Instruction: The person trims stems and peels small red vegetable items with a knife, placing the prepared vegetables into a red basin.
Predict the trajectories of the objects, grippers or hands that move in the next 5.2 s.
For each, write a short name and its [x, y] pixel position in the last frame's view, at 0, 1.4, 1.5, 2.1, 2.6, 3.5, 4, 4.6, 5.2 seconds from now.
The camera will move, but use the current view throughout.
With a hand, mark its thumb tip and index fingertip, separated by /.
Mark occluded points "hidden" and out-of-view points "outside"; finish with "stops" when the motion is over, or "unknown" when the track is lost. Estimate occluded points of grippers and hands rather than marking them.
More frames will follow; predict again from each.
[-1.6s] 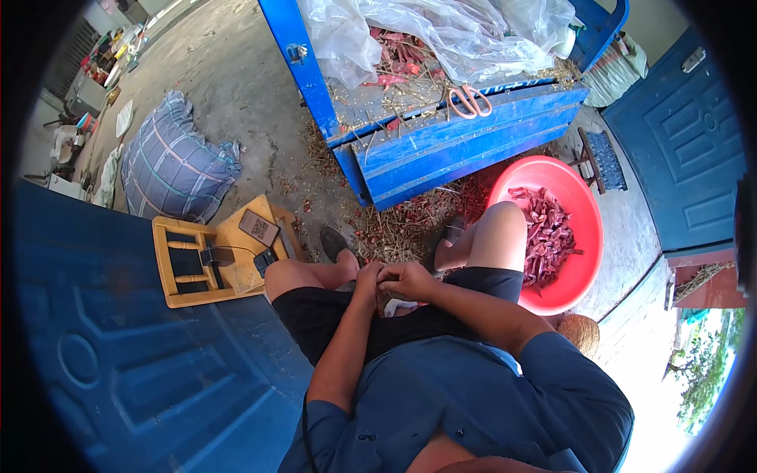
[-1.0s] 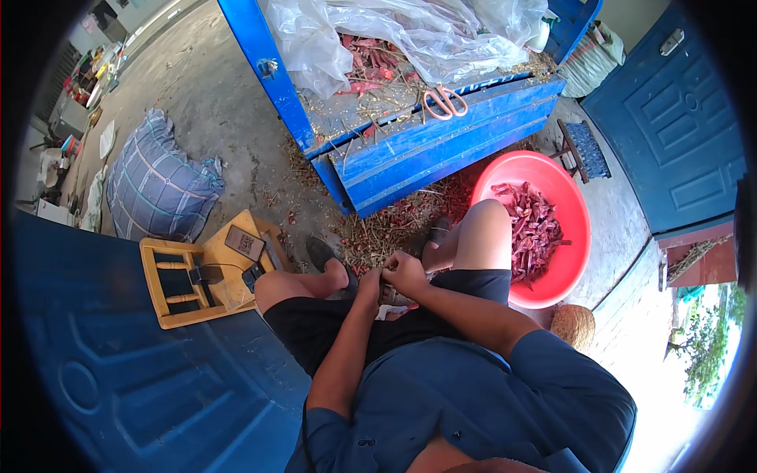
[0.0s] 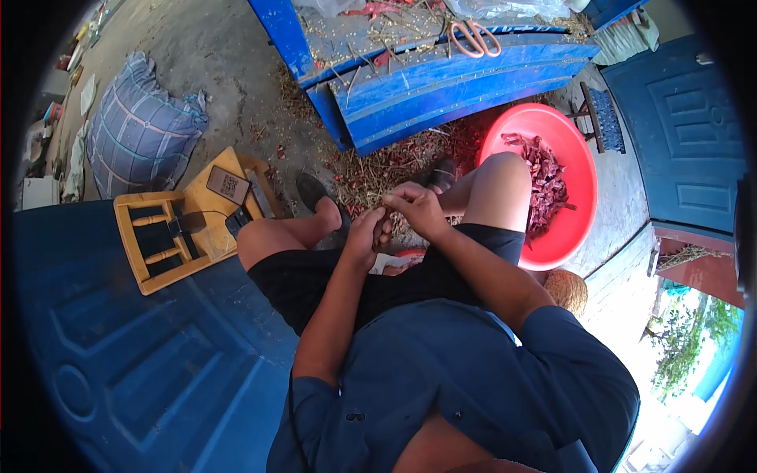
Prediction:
red root piece: [383, 227] [392, 244] [396, 233] hidden hidden hidden hidden hidden hidden
thin red root strip: hidden hidden hidden hidden hidden [422, 95] [497, 112] hidden hidden
left hand: [380, 210]/[388, 212] [395, 230]/[398, 232] [398, 222]/[402, 225] [399, 218]/[406, 221] [376, 212]/[382, 213] [389, 227]/[392, 230] [387, 226]/[391, 229] [395, 218]/[398, 221] [387, 212]/[390, 216]
right hand: [388, 200]/[390, 203] [400, 234]/[392, 223] [412, 211]/[408, 203] [477, 80]/[477, 70] [350, 16]/[359, 11] [439, 64]/[435, 65] [512, 67]/[496, 88] [456, 35]/[454, 22] outside

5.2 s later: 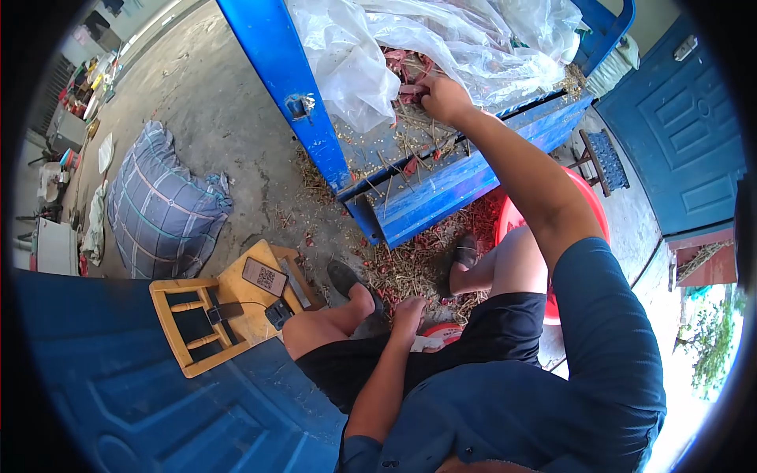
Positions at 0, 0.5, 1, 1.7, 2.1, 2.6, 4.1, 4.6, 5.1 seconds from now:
red root piece: [412, 91] [416, 90] [406, 105] [437, 324] [413, 331] [418, 330] hidden hidden hidden
red root piece: hidden hidden hidden hidden hidden hidden [396, 102] [414, 100] [445, 300]
left hand: [424, 302]/[426, 305] [421, 305]/[425, 307] [420, 304]/[424, 307] [425, 309]/[428, 312] [404, 308]/[409, 312] [411, 311]/[417, 314] [413, 307]/[417, 309] [415, 304]/[418, 306] [416, 311]/[419, 314]
right hand: [426, 94]/[422, 84] [437, 99]/[432, 97] [414, 114]/[409, 105] [438, 311]/[437, 309] [414, 326]/[411, 323] [420, 312]/[418, 311] [403, 97]/[414, 92] [423, 80]/[421, 72] [439, 286]/[435, 282]

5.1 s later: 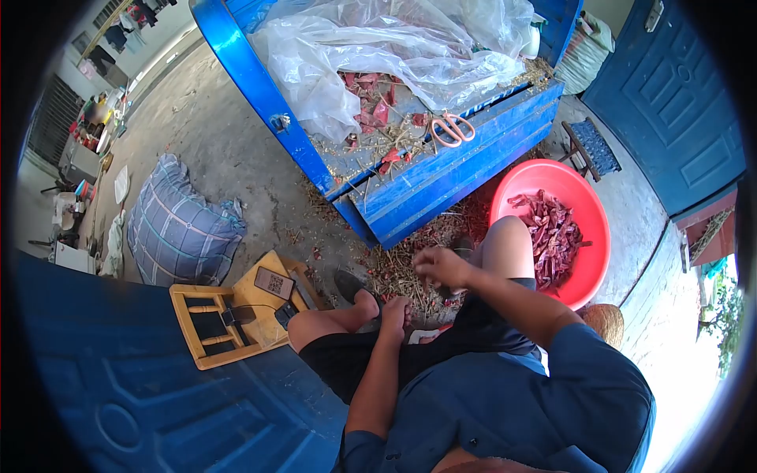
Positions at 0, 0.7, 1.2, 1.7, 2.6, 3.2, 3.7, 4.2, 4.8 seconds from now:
red root piece: [426, 281] [399, 318] [404, 312] [414, 303] [426, 295] [422, 303] hidden hidden hidden
red root piece: hidden hidden hidden hidden hidden hidden hidden [364, 135] [392, 183]
left hand: [407, 300]/[409, 303] [391, 301]/[397, 302] [397, 297]/[406, 303] [412, 295]/[417, 300] [421, 291]/[428, 291] [422, 297]/[421, 300] [426, 294]/[431, 293] [404, 289]/[409, 288] [415, 295]/[419, 294]
right hand: [419, 269]/[416, 266] [397, 306]/[400, 302] [398, 298]/[398, 300] [412, 289]/[418, 293] [436, 278]/[440, 270] [428, 296]/[423, 291] [541, 196]/[543, 186] [358, 122]/[366, 113] [400, 167]/[406, 156]

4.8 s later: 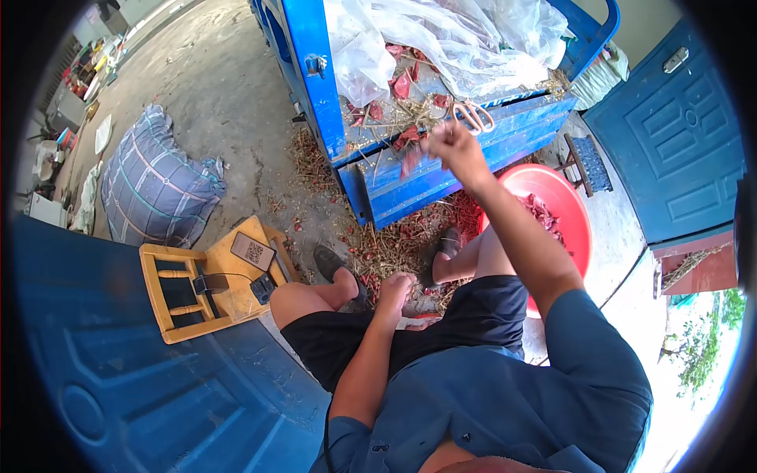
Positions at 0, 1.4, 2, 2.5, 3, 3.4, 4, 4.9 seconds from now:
red root piece: [413, 158] [397, 296] [405, 292] [410, 295] [409, 288] [407, 290] [410, 285] [415, 281]
right hand: [426, 144]/[432, 133] [401, 282]/[406, 282] [406, 272]/[405, 278] [412, 277]/[411, 283] [417, 271]/[420, 273] [408, 285]/[407, 276] [414, 266]/[415, 265] [417, 267]/[420, 269]

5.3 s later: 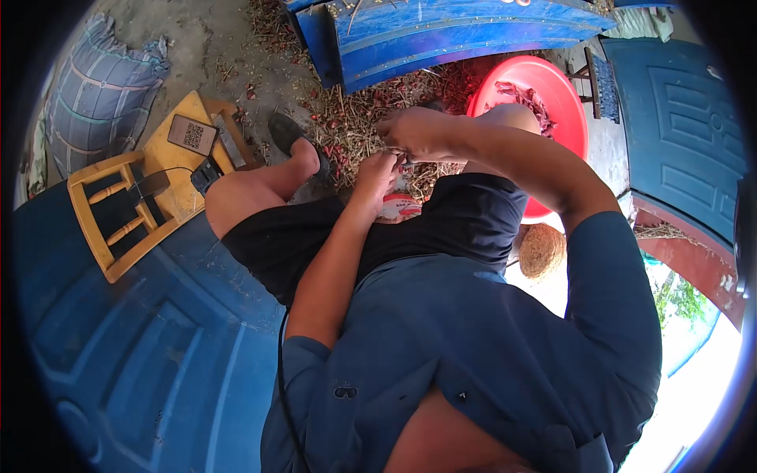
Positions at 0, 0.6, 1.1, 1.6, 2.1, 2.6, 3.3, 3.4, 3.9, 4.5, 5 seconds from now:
red root piece: [399, 161] [389, 146] [387, 160] [578, 129] hidden hidden hidden hidden hidden hidden hidden
left hand: [395, 155]/[401, 163] [384, 142]/[390, 151] [383, 150]/[388, 159] [386, 163]/[394, 167] [374, 159]/[382, 162] [388, 158]/[396, 162] [377, 159]/[386, 162] [374, 157]/[382, 160] [383, 159]/[391, 163] stops
right hand: [402, 153]/[400, 146] [396, 121]/[397, 130] [389, 148]/[387, 142] [598, 125]/[599, 122] outside outside outside outside outside outside outside

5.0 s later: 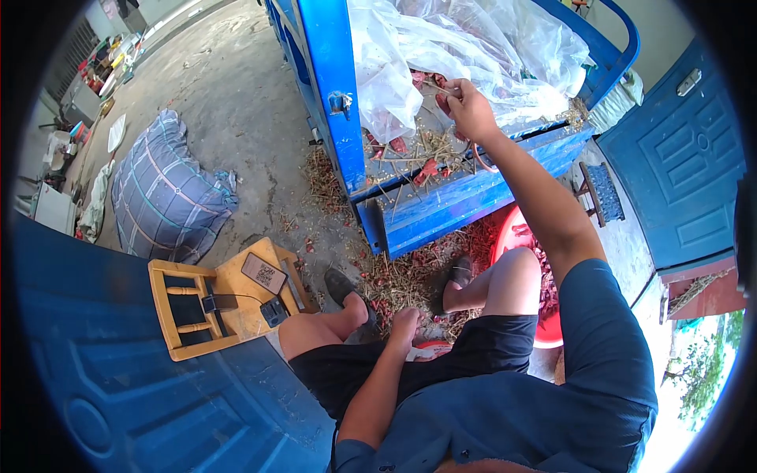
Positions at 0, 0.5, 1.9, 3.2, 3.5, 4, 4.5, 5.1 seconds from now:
pink-handled scissors: [480, 154] [480, 154] [480, 154] [454, 325] [450, 327] [446, 324] [449, 326] [446, 298]
red root piece: [445, 102] [423, 332] [412, 334] [418, 326] [413, 327] [415, 327] [417, 324] [422, 324]
right hand: [452, 95]/[449, 88] [430, 332]/[424, 330] [420, 315]/[416, 313] [460, 338]/[466, 326] [455, 337]/[456, 326] [452, 335]/[450, 325] [453, 332]/[460, 333] [436, 324]/[447, 318]

